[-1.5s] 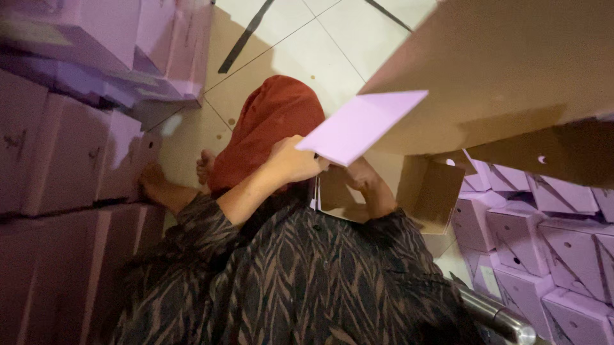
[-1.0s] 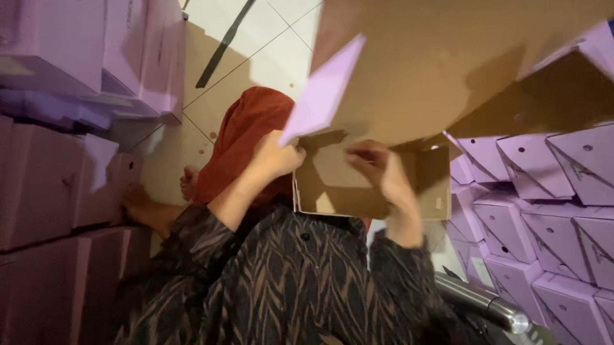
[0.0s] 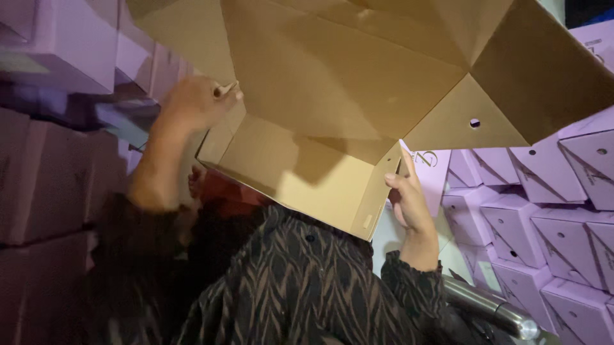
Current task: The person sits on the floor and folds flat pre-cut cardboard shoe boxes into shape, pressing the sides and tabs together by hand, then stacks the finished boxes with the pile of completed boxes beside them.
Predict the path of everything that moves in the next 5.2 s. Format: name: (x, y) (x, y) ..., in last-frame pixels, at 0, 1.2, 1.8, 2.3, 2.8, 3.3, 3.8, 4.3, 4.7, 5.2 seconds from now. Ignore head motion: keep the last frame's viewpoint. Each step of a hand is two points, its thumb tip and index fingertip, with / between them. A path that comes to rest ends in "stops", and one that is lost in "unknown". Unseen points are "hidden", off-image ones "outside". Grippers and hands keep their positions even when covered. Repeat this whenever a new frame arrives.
lilac cardboard shoe box: (326, 120) (298, 112) (296, 108) (292, 100) (283, 85) (292, 91) (302, 95) stops
left hand: (236, 97)/(213, 104) (310, 195)/(340, 161) (317, 202)/(347, 173) (350, 170)/(329, 139) (338, 122)/(331, 135) (331, 137)/(326, 138) (353, 147)/(330, 148) (328, 143)/(327, 141) (331, 147)/(325, 147) (334, 152)/(329, 158)
right hand: (390, 179)/(396, 143) (354, 183)/(369, 162) (354, 159)/(370, 150) (363, 159)/(371, 139) (340, 162)/(349, 137) (323, 163)/(334, 153) (340, 168)/(337, 154) (337, 163)/(333, 150) (341, 168)/(340, 159) (347, 168)/(348, 162)

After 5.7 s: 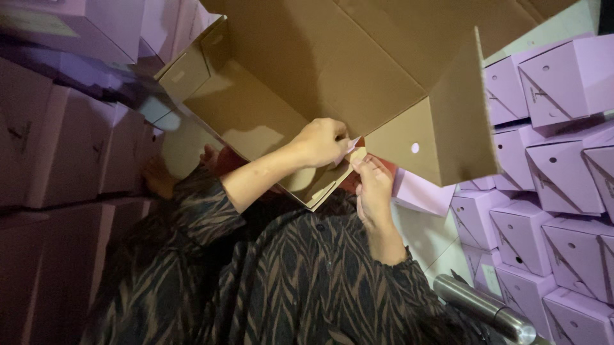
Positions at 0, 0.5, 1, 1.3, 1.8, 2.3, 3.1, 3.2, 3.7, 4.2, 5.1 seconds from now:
left hand: (349, 143)/(341, 147) (349, 150)/(340, 153) (353, 153)/(339, 157) (353, 151)/(339, 158) (354, 150)/(342, 155) (351, 151)/(345, 155) (341, 157)/(344, 154) (342, 157)/(345, 155) (344, 154)/(344, 151) (343, 155)/(343, 153) (347, 157)/(340, 162)
right hand: (357, 160)/(354, 150) (357, 166)/(354, 153) (354, 165)/(354, 151) (354, 164)/(355, 156) (354, 165)/(359, 149) (354, 164)/(354, 154) (370, 177)/(365, 174) (375, 178)/(364, 172) (354, 157)/(352, 152) (350, 161)/(346, 159) (357, 166)/(352, 162)

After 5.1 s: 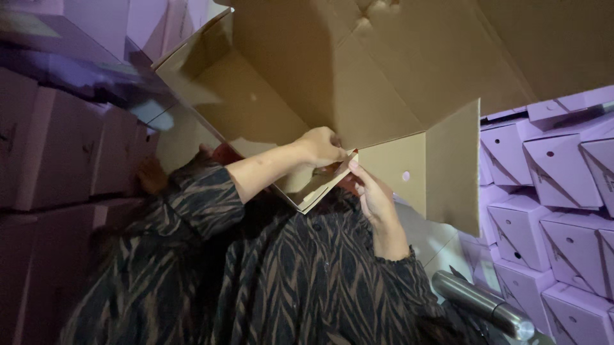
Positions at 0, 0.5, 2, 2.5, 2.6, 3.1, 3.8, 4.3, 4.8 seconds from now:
lilac cardboard shoe box: (321, 91) (324, 90) (368, 96) (397, 102) (398, 106) (417, 127) (417, 130) (411, 138) (403, 133)
left hand: (345, 157)/(338, 162) (341, 154)/(340, 151) (357, 183)/(356, 181) (353, 187)/(353, 182) (352, 187)/(350, 185) (349, 208)/(347, 200) (338, 204)/(333, 196) (334, 208)/(327, 204) (331, 202)/(329, 193)
right hand: (355, 166)/(350, 161) (349, 161)/(349, 167) (359, 175)/(364, 166) (350, 202)/(351, 187) (361, 224)/(359, 194) (372, 195)/(369, 181) (354, 192)/(353, 191) (346, 192)/(350, 187) (346, 192)/(343, 187)

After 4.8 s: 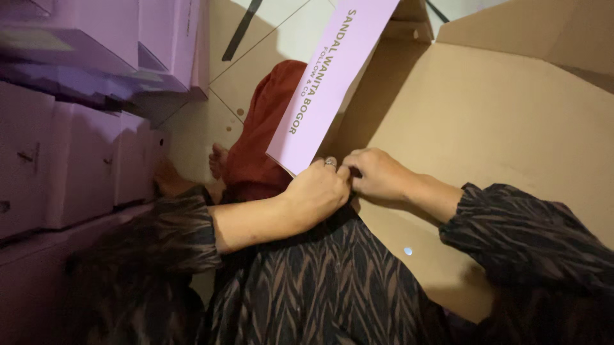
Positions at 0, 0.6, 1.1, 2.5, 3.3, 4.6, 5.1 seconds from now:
lilac cardboard shoe box: (408, 115) (420, 109) (367, 44) (381, 100) (396, 124) (356, 148) (351, 149)
left hand: (336, 192)/(334, 182) (332, 176)/(330, 172) (348, 130)/(361, 122) (293, 45)/outside (329, 113)/(366, 48) (315, 32)/outside (295, 27)/(298, 10)

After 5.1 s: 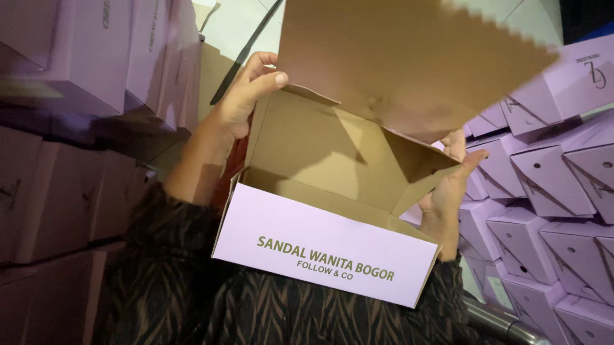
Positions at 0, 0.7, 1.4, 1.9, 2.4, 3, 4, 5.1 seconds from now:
lilac cardboard shoe box: (341, 187) (345, 176) (344, 189) (342, 184) (347, 203) (336, 223) (354, 228) (368, 214)
left hand: (282, 76)/(285, 61) (293, 84)/(294, 68) (290, 101)/(299, 108) (298, 119)/(295, 92) (296, 139)/(296, 129) (248, 202)/(260, 195) (306, 243)/(320, 149) (328, 236)/(323, 172)
right hand: (486, 155)/(460, 124) (412, 144)/(443, 129) (419, 157)/(416, 155) (389, 151)/(394, 145) (427, 189)/(431, 178) (422, 231)/(428, 228) (402, 254)/(429, 206) (427, 245)/(443, 176)

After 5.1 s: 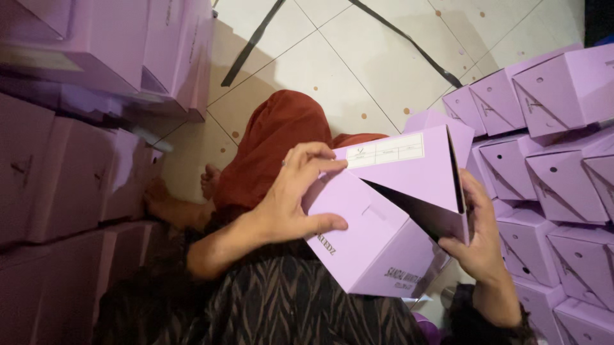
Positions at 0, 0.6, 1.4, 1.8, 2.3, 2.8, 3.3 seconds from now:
lilac cardboard shoe box: (384, 211) (393, 208) (392, 201) (372, 199) (381, 201) (379, 179) (381, 184)
left hand: (343, 231)/(341, 166) (345, 270)/(342, 189) (341, 266)/(337, 186) (323, 239)/(314, 175) (344, 197)/(362, 158) (341, 157)/(363, 136) (335, 160)/(356, 146)
right hand: (441, 245)/(461, 176) (473, 200)/(476, 150) (448, 180)/(444, 138) (389, 217)/(411, 158) (363, 218)/(393, 166) (378, 244)/(399, 203) (380, 244)/(406, 204)

